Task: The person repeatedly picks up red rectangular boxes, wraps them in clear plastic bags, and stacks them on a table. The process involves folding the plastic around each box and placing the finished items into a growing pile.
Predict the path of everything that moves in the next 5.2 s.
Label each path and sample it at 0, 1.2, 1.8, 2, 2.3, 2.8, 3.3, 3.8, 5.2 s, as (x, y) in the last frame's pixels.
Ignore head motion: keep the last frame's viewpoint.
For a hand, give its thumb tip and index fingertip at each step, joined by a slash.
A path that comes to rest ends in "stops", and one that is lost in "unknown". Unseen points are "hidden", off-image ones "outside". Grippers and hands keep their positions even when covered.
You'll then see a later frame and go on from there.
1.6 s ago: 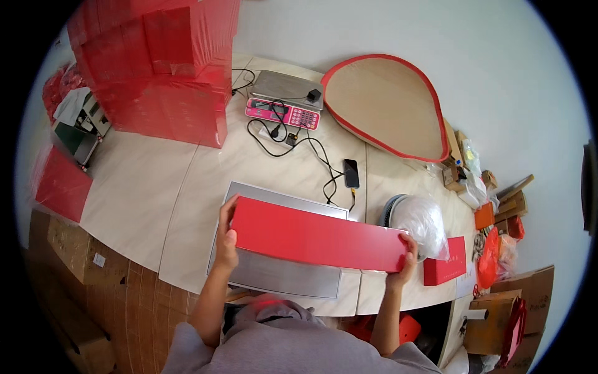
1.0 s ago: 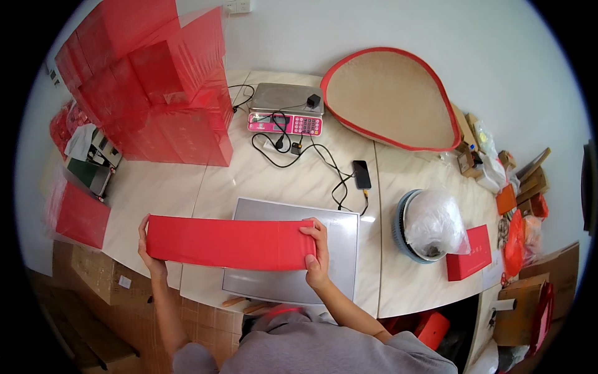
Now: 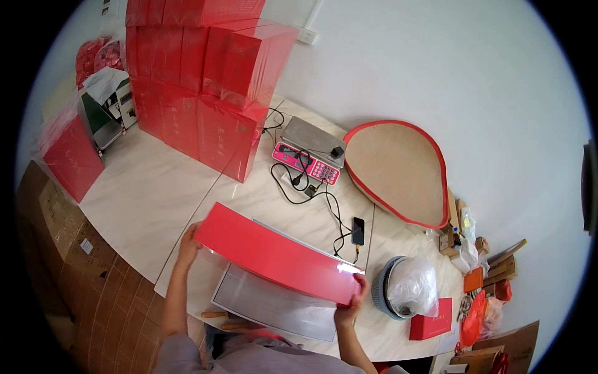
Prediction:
red box in clear plastic wrap: (278, 255) (321, 248) (345, 262) (343, 259) (346, 260) (347, 259) (344, 260) (331, 257) (297, 277)
left hand: (196, 226)/(206, 229) (274, 232)/(274, 199) (274, 229)/(280, 210) (256, 226)/(264, 209) (263, 226)/(268, 204) (263, 227)/(266, 202) (257, 229)/(264, 207) (260, 244)/(273, 219) (174, 257)/(185, 241)
right hand: (356, 296)/(356, 275) (321, 304)/(323, 294) (407, 283)/(404, 246) (402, 281)/(399, 249) (403, 281)/(397, 252) (404, 282)/(396, 253) (403, 284)/(397, 254) (410, 281)/(406, 253) (366, 319)/(386, 268)

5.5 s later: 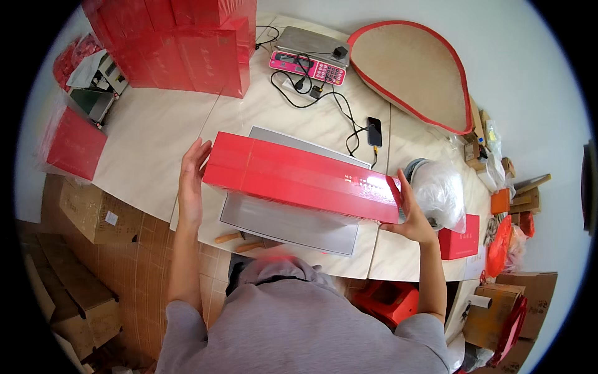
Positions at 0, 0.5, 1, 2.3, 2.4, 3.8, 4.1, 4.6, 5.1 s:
red box in clear plastic wrap: (304, 181) (321, 185) (332, 180) (252, 162) (230, 158) (329, 154) (335, 153) (355, 153) (345, 153)
left hand: (189, 162)/(202, 139) (204, 165)/(217, 149) (227, 169)/(227, 136) (185, 177)/(193, 183) (174, 184)/(180, 191) (272, 136)/(259, 96) (262, 135)/(254, 100) (255, 131)/(253, 103) (247, 137)/(250, 110)
right hand: (380, 229)/(400, 170) (417, 218)/(424, 185) (431, 208)/(436, 184) (343, 181)/(357, 151) (318, 166)/(333, 137) (337, 224)/(347, 190) (352, 223)/(387, 167) (432, 203)/(425, 154) (425, 200)/(420, 157)

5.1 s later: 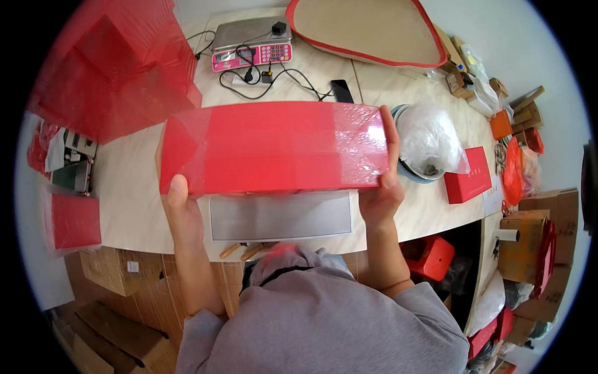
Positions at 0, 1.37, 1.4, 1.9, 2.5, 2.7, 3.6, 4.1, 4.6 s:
red box in clear plastic wrap: (273, 150) (206, 171) (203, 171) (170, 226) (163, 241) (172, 259) (260, 153) (259, 159) (255, 157)
left hand: (171, 179)/(176, 143) (149, 188)/(166, 172) (148, 191)/(165, 173) unknown
right hand: (388, 173)/(379, 113) (236, 62)/(194, 87) (231, 63)/(188, 89) (158, 110)/(143, 122) (140, 128)/(130, 148) (141, 152)/(139, 161) (309, 207)/(306, 167) (317, 209)/(309, 175) (312, 209)/(303, 170)

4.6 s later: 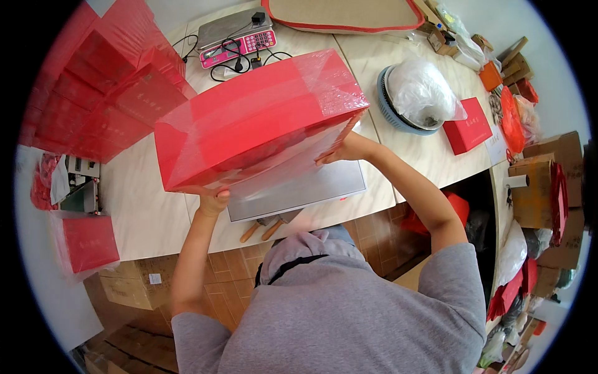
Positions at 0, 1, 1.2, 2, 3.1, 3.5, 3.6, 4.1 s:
red box in clear plastic wrap: (262, 126) (264, 129) (245, 136) (253, 200) (225, 186) (304, 211) (326, 214) (301, 194)
left hand: (228, 193)/(232, 171) (230, 195)/(226, 185) (200, 214)/(184, 188) (248, 231)/(225, 178) (194, 270)/(185, 262) (236, 243)/(232, 235) (232, 234)/(229, 226) (230, 242)/(230, 235)
right hand: (323, 167)/(309, 132) (328, 167)/(313, 131) (313, 185)/(298, 152) (347, 204)/(333, 202) (262, 195)/(204, 181) (335, 220)/(310, 171) (352, 225)/(340, 175) (318, 196)/(297, 142)

